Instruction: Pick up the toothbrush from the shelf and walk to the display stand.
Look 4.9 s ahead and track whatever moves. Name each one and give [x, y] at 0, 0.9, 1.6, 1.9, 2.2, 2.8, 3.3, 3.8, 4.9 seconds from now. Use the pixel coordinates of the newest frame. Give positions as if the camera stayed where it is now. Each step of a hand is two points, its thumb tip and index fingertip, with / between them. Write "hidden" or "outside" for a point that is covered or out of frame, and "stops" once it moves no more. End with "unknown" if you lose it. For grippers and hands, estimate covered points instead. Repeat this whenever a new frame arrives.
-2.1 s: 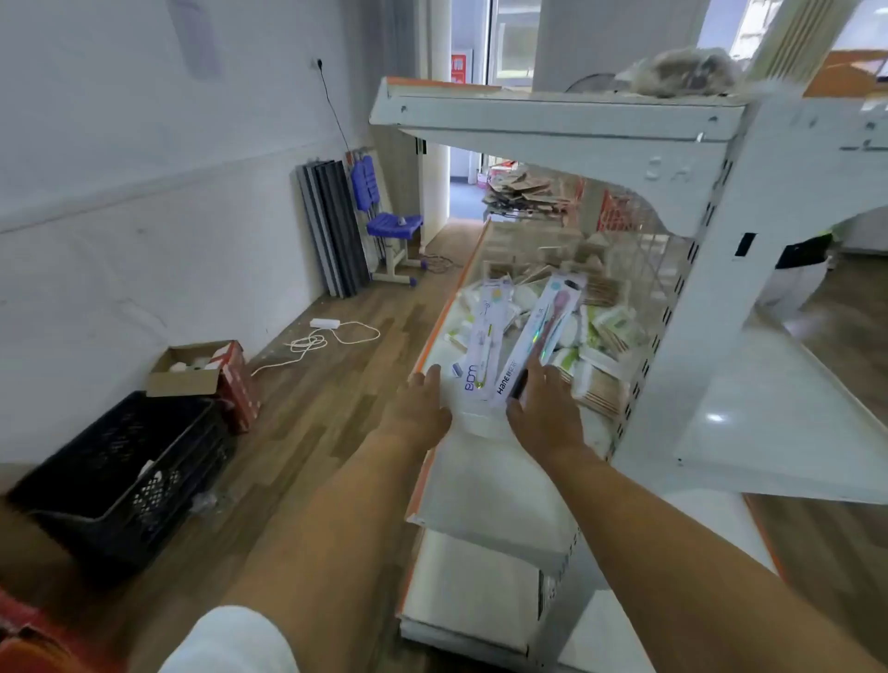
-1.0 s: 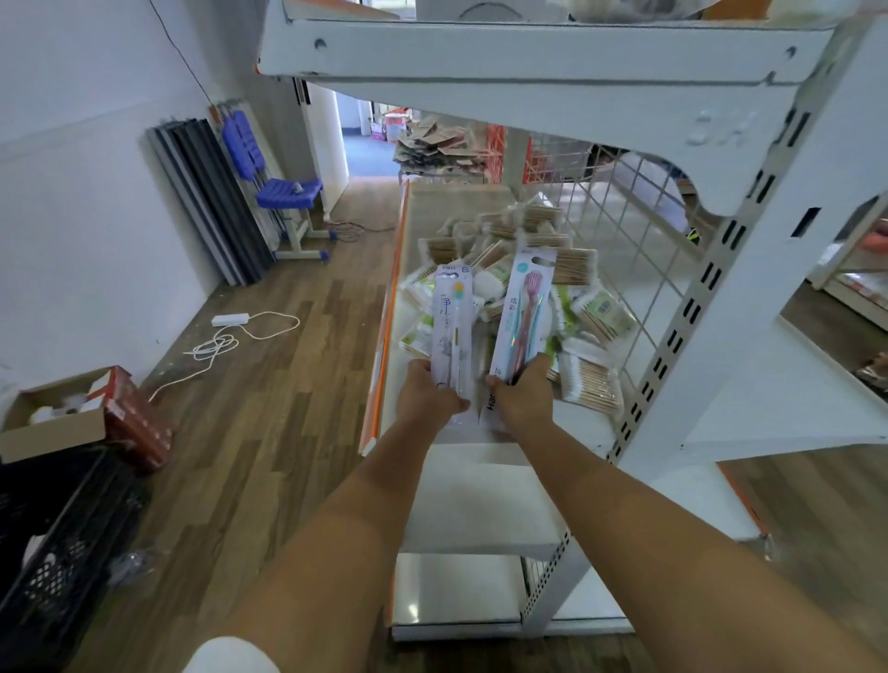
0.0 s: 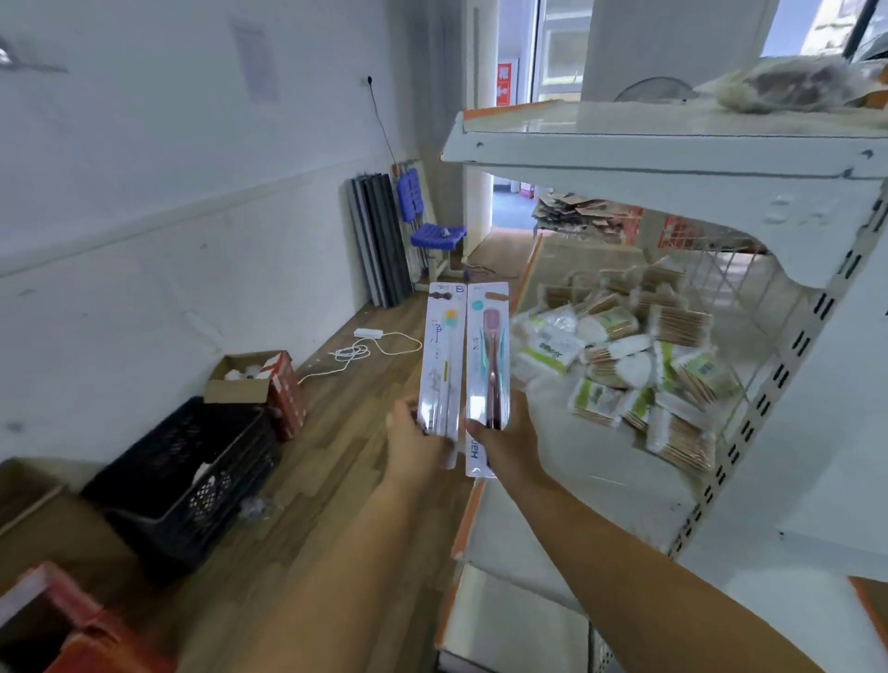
white toothbrush with yellow-green bristles in BOM pack: [443, 372] [172, 333] [230, 250] [250, 231] [262, 221] [303, 203] [375, 184] [419, 178] [513, 175]
pink toothbrush in white and teal Hane pack: [487, 377] [241, 329] [282, 249] [307, 236] [311, 227] [344, 206] [407, 189] [447, 184] [521, 179]
left hand: [458, 431]/[431, 402] [208, 396]/[181, 354] [254, 293]/[234, 272] [270, 270]/[251, 253] [279, 255]/[264, 240] [313, 231]/[304, 219] [380, 211]/[374, 199] [420, 201]/[418, 190] [505, 196]/[511, 186]
right hand: [468, 421]/[488, 391] [233, 368]/[260, 342] [283, 276]/[293, 266] [306, 260]/[315, 251] [312, 246]/[319, 239] [345, 222]/[351, 217] [406, 201]/[412, 197] [444, 197]/[449, 193] [511, 192]/[520, 188]

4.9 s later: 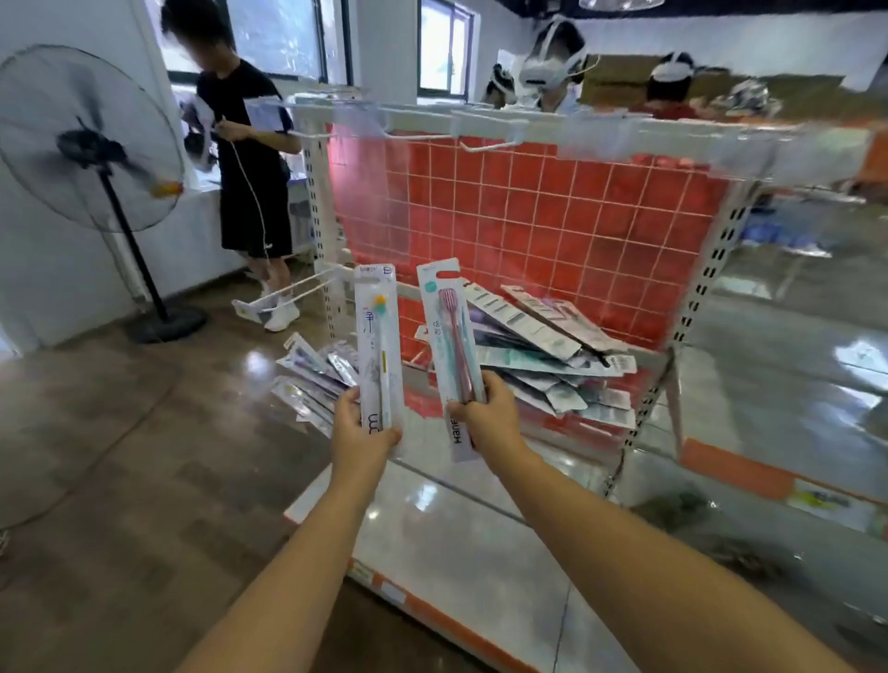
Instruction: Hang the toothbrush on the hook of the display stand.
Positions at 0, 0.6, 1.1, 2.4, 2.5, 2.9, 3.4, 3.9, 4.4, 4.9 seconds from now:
white toothbrush with yellow-green bristles in BOM pack: [379, 358] [507, 304] [549, 267] [598, 257] [597, 253] [597, 246] [580, 245] [582, 240] [589, 216] [593, 210]
pink toothbrush in white and teal Hane pack: [454, 358] [560, 313] [619, 288] [677, 259] [678, 262] [695, 269] [695, 270] [701, 252] [689, 240] [692, 232]
left hand: [401, 428]/[369, 387] [514, 373]/[492, 331] [551, 344]/[531, 299] [579, 337]/[570, 288] [581, 335]/[571, 283] [589, 329]/[573, 278] [577, 322]/[555, 275] [581, 310]/[551, 264] [580, 277]/[562, 240] [585, 268]/[567, 235]
right hand: [449, 406]/[459, 381] [544, 358]/[559, 337] [594, 339]/[618, 310] [646, 315]/[668, 290] [647, 316]/[670, 294] [658, 320]/[680, 303] [659, 316]/[676, 300] [673, 298]/[719, 282] [666, 279]/[700, 267] [673, 270]/[710, 254]

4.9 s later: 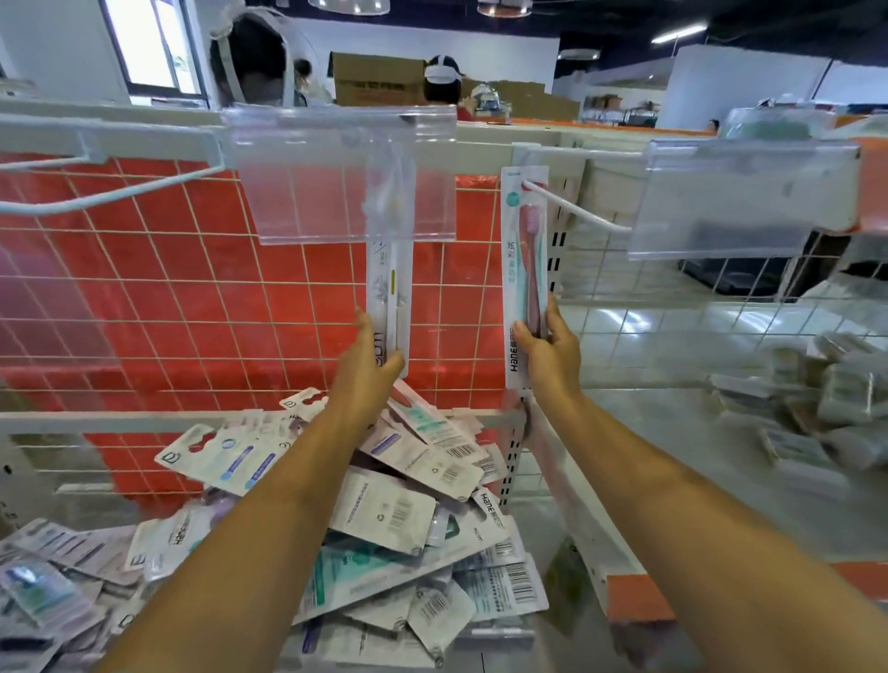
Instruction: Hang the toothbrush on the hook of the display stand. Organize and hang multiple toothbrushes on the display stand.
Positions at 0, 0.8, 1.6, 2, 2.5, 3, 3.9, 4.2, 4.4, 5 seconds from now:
white toothbrush with yellow-green bristles in BOM pack: [409, 454] [409, 454] [409, 454] [409, 454] [409, 454] [409, 454] [334, 440] [319, 436] [318, 438] [324, 404]
white toothbrush with yellow-green bristles in BOM pack: [333, 493] [333, 493] [333, 493] [333, 493] [333, 493] [333, 493] [308, 500] [315, 504] [318, 507] [316, 495]
left hand: [403, 347]/[364, 300] [377, 375]/[352, 343] [394, 554]/[389, 474] [324, 618]/[322, 531] [265, 521]/[285, 448] [295, 526]/[335, 451] [317, 509]/[330, 468] [313, 498]/[328, 474] [297, 512]/[314, 495] [306, 465]/[328, 450]
right hand: [515, 325]/[547, 293] [514, 362]/[554, 341] [508, 529]/[505, 482] [474, 571]/[465, 509] [415, 464]/[409, 426] [381, 462]/[388, 418] [375, 465]/[379, 416] [360, 462]/[375, 410] [361, 464]/[377, 412] [368, 439]/[382, 396]

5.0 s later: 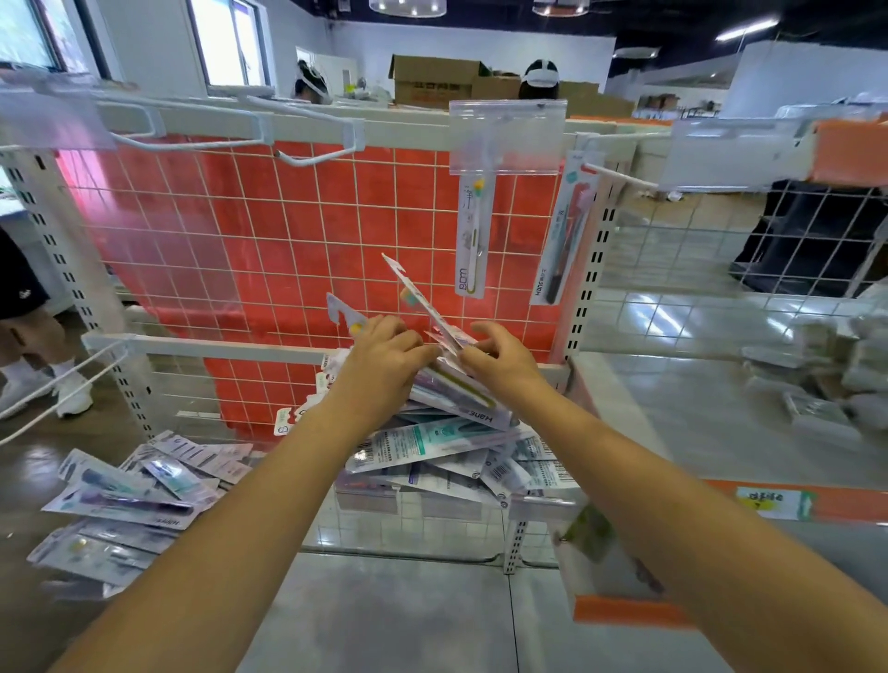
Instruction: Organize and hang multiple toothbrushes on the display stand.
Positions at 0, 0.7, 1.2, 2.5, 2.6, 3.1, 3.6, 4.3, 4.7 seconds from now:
white toothbrush with yellow-green bristles in BOM pack: [433, 314] [465, 304] [499, 322] [529, 367] [520, 348] [507, 273] [500, 274] [476, 264] [476, 240]
white toothbrush with yellow-green bristles in BOM pack: [427, 372] [452, 382] [455, 351] [439, 382] [431, 374] [404, 354] [393, 346] [399, 320] [395, 286]
left hand: [415, 359]/[430, 351] [455, 351]/[418, 285] [466, 369]/[471, 345] [448, 415]/[450, 390] [442, 405]/[443, 380] [416, 373]/[422, 361] [405, 364]/[409, 351] [411, 342]/[415, 330] [407, 308]/[410, 296]
right hand: [458, 346]/[466, 321] [445, 385]/[451, 343] [469, 358]/[473, 343] [503, 421]/[509, 394] [494, 411]/[502, 381] [474, 347]/[485, 315] [478, 345]/[483, 314] [482, 338]/[480, 315] [478, 296]/[478, 281]

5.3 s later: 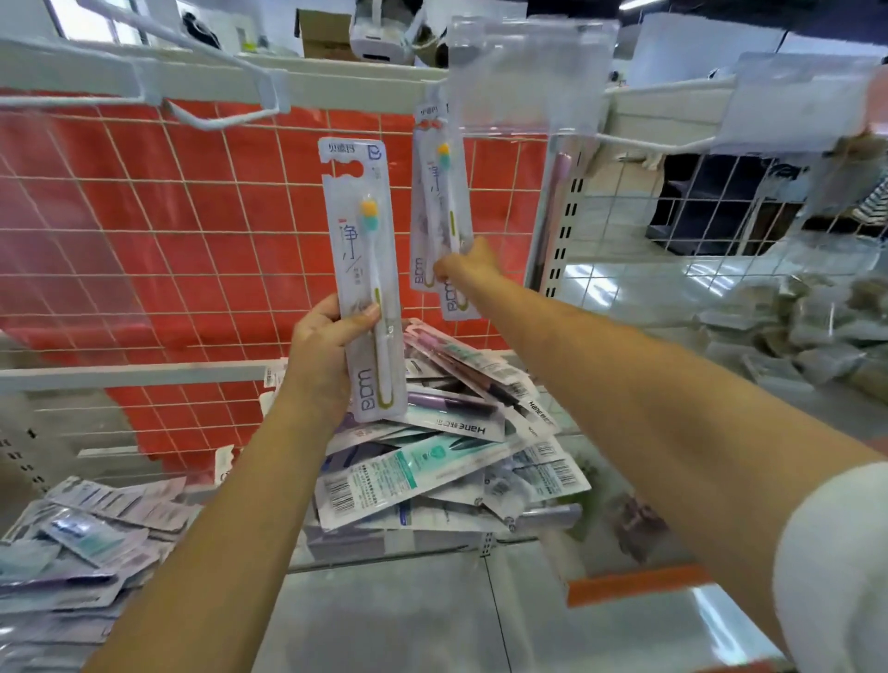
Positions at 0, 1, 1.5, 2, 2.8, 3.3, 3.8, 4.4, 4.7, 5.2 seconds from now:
white toothbrush with yellow-green bristles in BOM pack: [451, 208] [379, 202] [379, 202] [379, 202] [379, 202] hidden hidden hidden hidden hidden
white toothbrush with yellow-green bristles in BOM pack: [364, 280] [410, 307] [484, 257] [454, 240] [431, 214] [434, 205] stops
pink toothbrush in white and teal Hane pack: hidden hidden hidden hidden [452, 353] [452, 353] [452, 353] [436, 351] stops
left hand: [377, 310]/[386, 291] [428, 324]/[435, 304] [406, 347]/[405, 353] [408, 358]/[405, 369] [375, 347]/[382, 335] [358, 369]/[363, 359] [362, 374]/[368, 365] [366, 383]/[373, 380] [363, 395]/[364, 398] [443, 484]/[448, 436]
right hand: [434, 275]/[450, 252] [416, 331]/[427, 310] [489, 278]/[497, 250] [456, 258]/[477, 227] [428, 230]/[457, 211] [458, 340]/[460, 330] [441, 378]/[468, 365] [454, 380]/[444, 370] [451, 379]/[439, 368] [463, 383]/[435, 356]

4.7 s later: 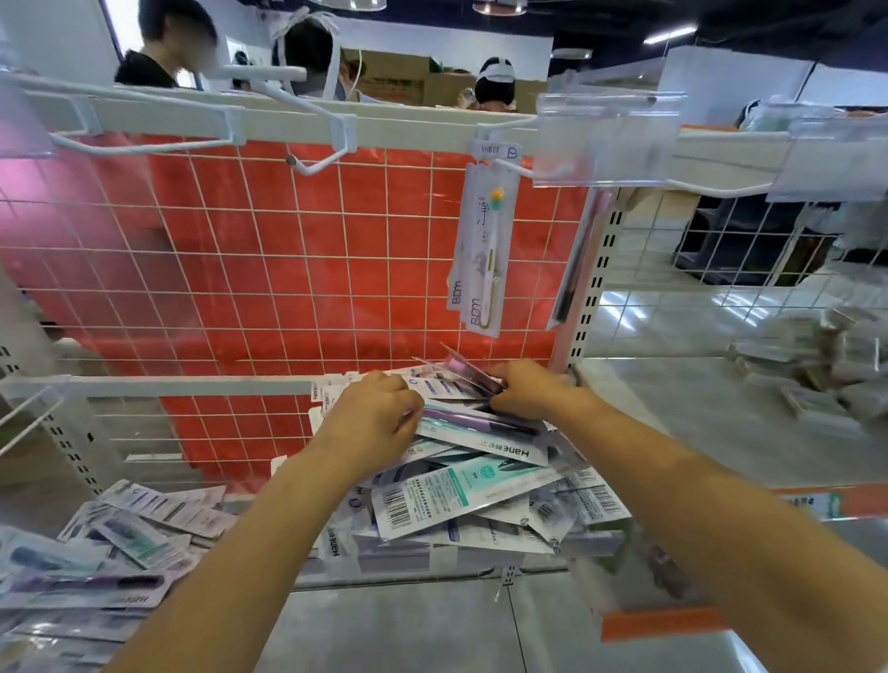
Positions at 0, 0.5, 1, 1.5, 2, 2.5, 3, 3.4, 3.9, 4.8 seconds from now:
pink toothbrush in white and teal Hane pack: [479, 372] [482, 376] [488, 374] [489, 356] [485, 359] [392, 333] [401, 386] [471, 407] [542, 406] [632, 396]
pink toothbrush in white and teal Hane pack: hidden hidden hidden [471, 372] [455, 372] [476, 416] [546, 417] [564, 402] [607, 404] [646, 372]
left hand: [416, 413]/[414, 416] [491, 503]/[495, 456] [492, 497]/[496, 457] [499, 443]/[495, 442] [431, 360]/[455, 346] [413, 352]/[421, 340] [400, 367]/[409, 357] [465, 394]/[472, 376] [511, 397]/[520, 380] [569, 398]/[574, 381]
right hand: [493, 401]/[480, 390] [505, 405]/[477, 378] [515, 399]/[489, 373] [520, 394]/[501, 355] [499, 411]/[495, 367] [490, 447]/[490, 411] [545, 448]/[531, 417] [565, 441]/[553, 405] [597, 463]/[592, 374] [619, 414]/[681, 340]

